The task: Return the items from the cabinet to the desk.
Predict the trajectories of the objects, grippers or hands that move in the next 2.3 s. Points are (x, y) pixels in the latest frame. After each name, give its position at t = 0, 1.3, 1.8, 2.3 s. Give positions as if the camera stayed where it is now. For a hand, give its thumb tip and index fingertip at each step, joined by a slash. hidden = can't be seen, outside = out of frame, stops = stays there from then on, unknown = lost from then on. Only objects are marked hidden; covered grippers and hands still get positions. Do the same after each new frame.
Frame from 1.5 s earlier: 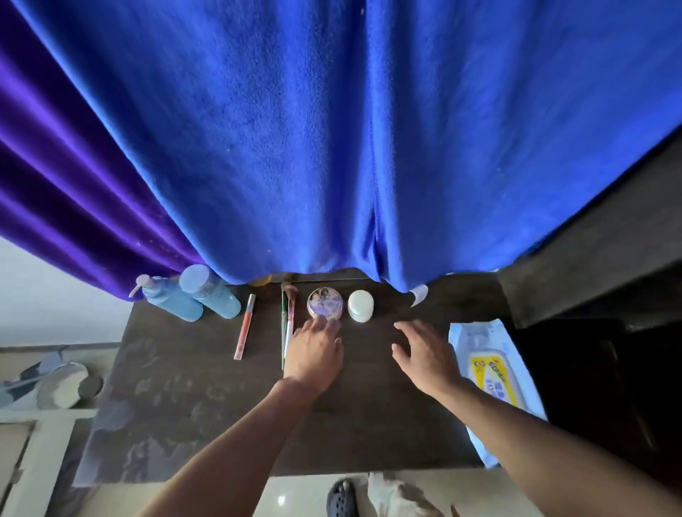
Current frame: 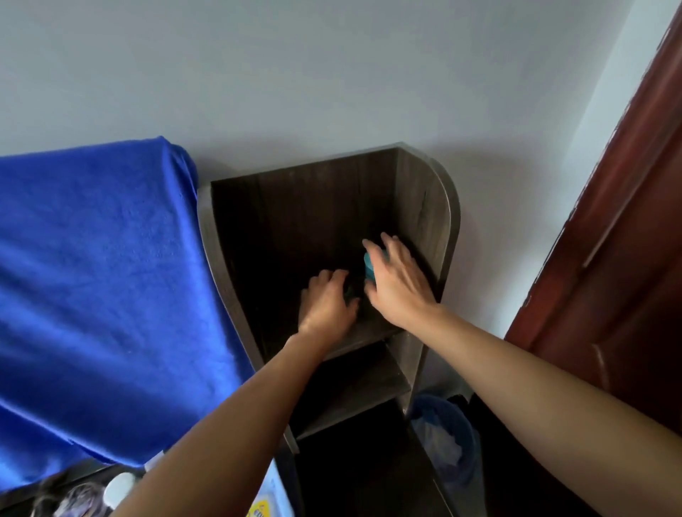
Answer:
teal plastic bottle: (371, 267) (234, 509) outside (208, 454)
small clear glass bottle: (350, 291) outside outside hidden
left hand: (354, 297)/(344, 268) outside outside (162, 494)/(172, 477)
right hand: (367, 281)/(368, 237) outside/(233, 465) outside/(163, 498) (197, 470)/(213, 430)

